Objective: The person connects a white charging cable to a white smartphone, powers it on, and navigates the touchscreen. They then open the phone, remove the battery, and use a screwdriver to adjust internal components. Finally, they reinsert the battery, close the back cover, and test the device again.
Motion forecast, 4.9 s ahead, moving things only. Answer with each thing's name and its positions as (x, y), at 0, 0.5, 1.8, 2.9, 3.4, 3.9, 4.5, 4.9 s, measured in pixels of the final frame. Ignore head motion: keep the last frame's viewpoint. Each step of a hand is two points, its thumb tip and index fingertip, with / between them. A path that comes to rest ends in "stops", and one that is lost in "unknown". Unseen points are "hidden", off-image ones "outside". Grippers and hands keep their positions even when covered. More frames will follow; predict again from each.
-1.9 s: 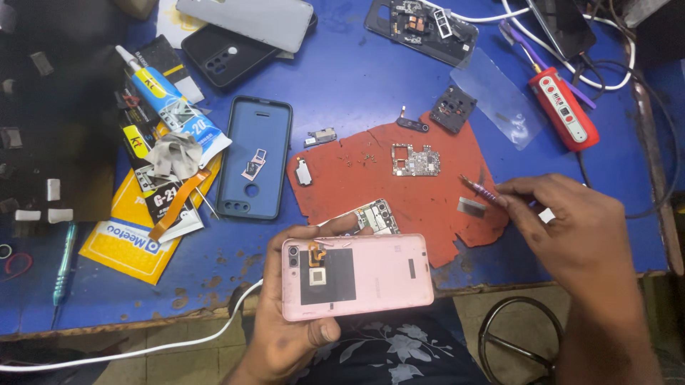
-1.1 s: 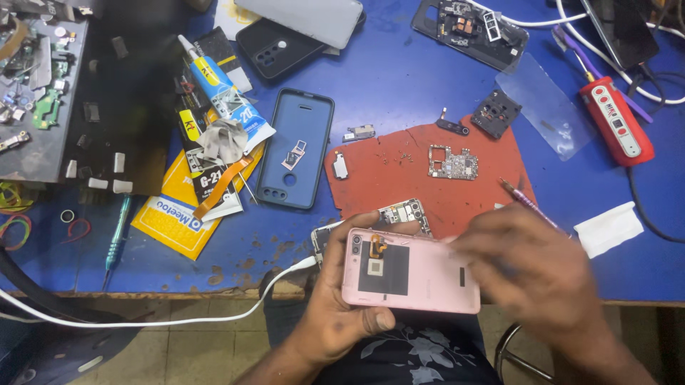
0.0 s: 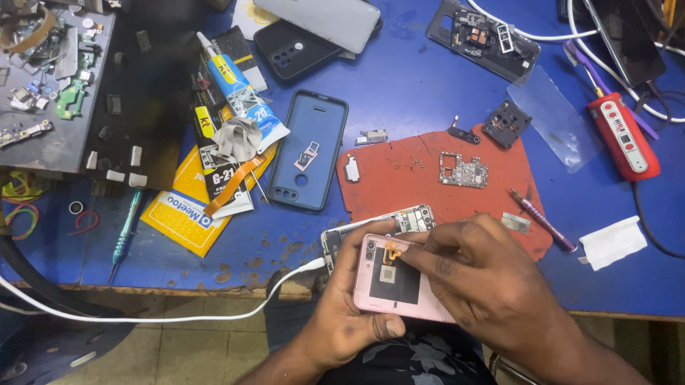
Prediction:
right hand: (428, 274)/(406, 248) (425, 273)/(403, 249) (433, 272)/(409, 248) (443, 277)/(416, 248) stops

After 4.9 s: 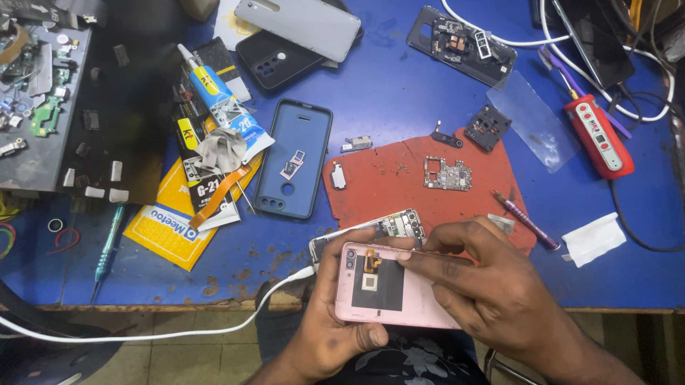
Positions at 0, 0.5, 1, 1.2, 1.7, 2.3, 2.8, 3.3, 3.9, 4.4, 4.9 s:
pink phone back cover: (399, 287) (396, 286) (395, 285) (394, 282) (402, 286) (390, 295) (371, 267) (364, 241) (365, 227) (377, 222) (381, 221)
left hand: (383, 334)/(370, 230) (381, 335)/(368, 231) (377, 333)/(367, 228) (359, 316)/(367, 228) (352, 321)/(366, 225) (317, 321)/(352, 219) (382, 317)/(395, 258) (349, 273)/(356, 229) (330, 251)/(336, 237) (347, 238)/(345, 234) (352, 237)/(349, 234)
right hand: (437, 281)/(407, 256) (433, 284)/(400, 254) (429, 281)/(396, 254) (433, 283)/(400, 254) (450, 263)/(434, 244) (438, 280)/(431, 259) (420, 276)/(428, 265) (384, 288)/(398, 270) (431, 241)/(432, 226) (418, 236)/(410, 221) (417, 241)/(415, 229)

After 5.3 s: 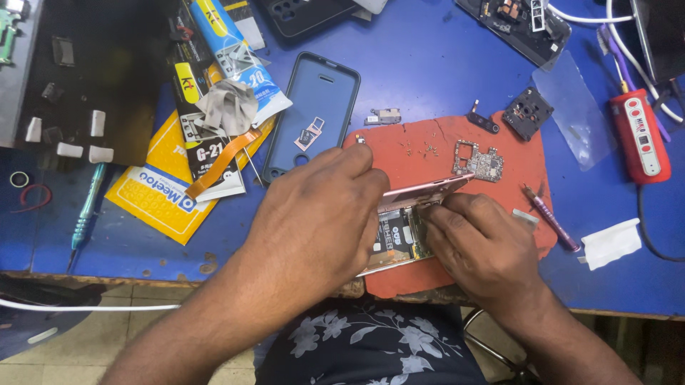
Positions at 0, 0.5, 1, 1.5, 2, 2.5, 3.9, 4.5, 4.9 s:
pink phone back cover: (407, 196) (403, 197) (407, 198) (407, 199) (406, 200) (406, 201) (404, 204) (405, 206) (404, 212)
left hand: (372, 210)/(366, 205) (367, 211)/(364, 207) (366, 212)/(366, 208) (366, 210)/(364, 209) (369, 218)/(368, 211) (369, 221)/(369, 211) (367, 225)/(365, 219) (361, 238)/(367, 231) (362, 250)/(370, 227)
right hand: (429, 222)/(431, 206) (432, 228)/(433, 212) (434, 227)/(433, 210) (436, 225)/(434, 206) (433, 225)/(432, 207) (431, 228)/(432, 210) (438, 242)/(427, 223) (485, 194)/(492, 188) (446, 225)/(442, 191)

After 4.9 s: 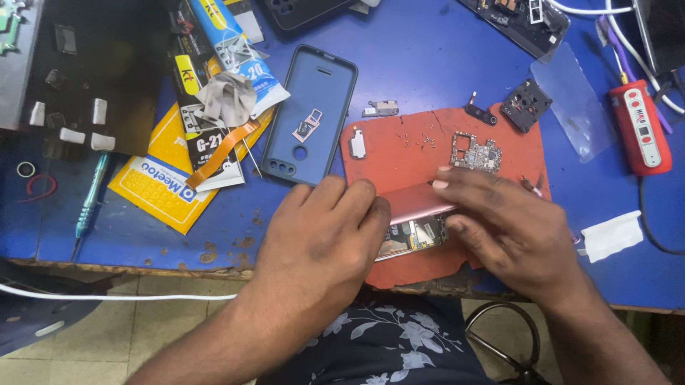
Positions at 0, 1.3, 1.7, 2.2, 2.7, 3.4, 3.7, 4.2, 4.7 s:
pink phone back cover: (405, 205) (389, 224) (389, 223) (398, 215) (430, 216) (455, 192) (459, 217) (448, 205) (412, 170)
white smartphone: (398, 237) (389, 229) (388, 228) (397, 228) (429, 219) (448, 206) (454, 222) (440, 212) (397, 197)
left hand: (363, 243)/(370, 220) (361, 271)/(369, 228) (359, 272)/(369, 228) (357, 251)/(367, 205) (394, 237)/(407, 208) (436, 223)/(444, 187) (456, 234)/(472, 205) (438, 222)/(442, 189) (422, 203)/(413, 161)
right hand: (447, 219)/(443, 186) (431, 256)/(423, 229) (429, 259)/(419, 227) (437, 221)/(434, 206) (439, 220)/(443, 194) (461, 218)/(475, 189) (459, 233)/(474, 206) (466, 231)/(482, 205) (435, 214)/(442, 198)

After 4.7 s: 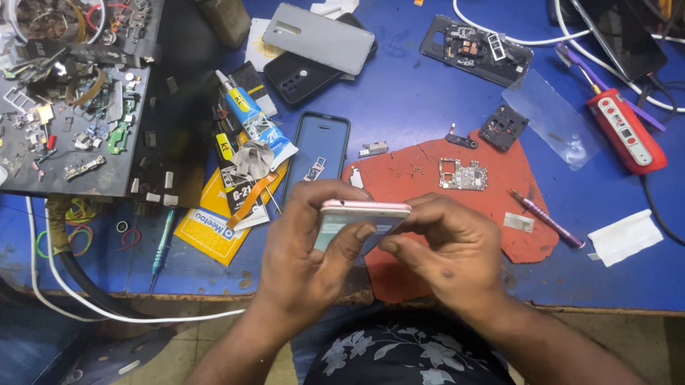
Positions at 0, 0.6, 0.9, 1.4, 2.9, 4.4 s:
pink phone back cover: (366, 205) (335, 180) (334, 178) (320, 168) (411, 192) (396, 213)
white smartphone: (359, 227) (335, 220) (334, 219) (325, 217) (429, 197) (410, 218)
left hand: (370, 228)/(354, 197) (339, 209)/(318, 179) (336, 205)/(315, 175) (327, 195)/(311, 171) (361, 254)/(344, 261) (363, 270)/(347, 278)
right hand: (400, 239)/(403, 226) (373, 245)/(375, 232) (373, 242)/(376, 237) (358, 258)/(360, 215) (406, 238)/(428, 188) (387, 268)/(390, 241)

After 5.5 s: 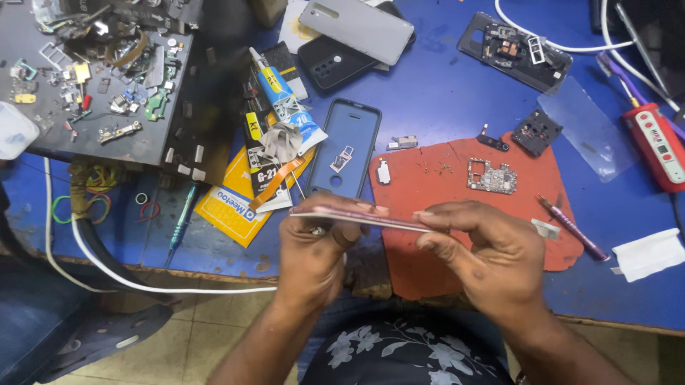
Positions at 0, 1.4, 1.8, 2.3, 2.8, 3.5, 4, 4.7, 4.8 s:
pink phone back cover: (369, 215) hidden (416, 179) (413, 181) (405, 191) (415, 179) (433, 184) hidden hidden
white smartphone: (366, 220) (448, 181) (433, 190) (427, 195) (423, 199) (432, 191) (456, 196) (449, 207) (448, 205)
white charging cable: (139, 287) (147, 293) (143, 289) (141, 291) (147, 288) (149, 287) (183, 288) (182, 287) (174, 288)
left hand: (361, 225)/(359, 209) (343, 247)/(356, 201) (387, 262)/(384, 260) (394, 261)/(392, 261) (380, 254)/(384, 245) (395, 262)/(387, 263) (394, 264)/(385, 269) (395, 267)/(391, 267) (393, 266)/(389, 263)
right hand: (424, 239)/(426, 218) (439, 218)/(440, 176) (440, 209)/(424, 193) (435, 219)/(416, 198) (435, 218)/(413, 202) (430, 222)/(423, 187) (430, 238)/(448, 192) (426, 249)/(441, 215) (427, 246)/(442, 212)

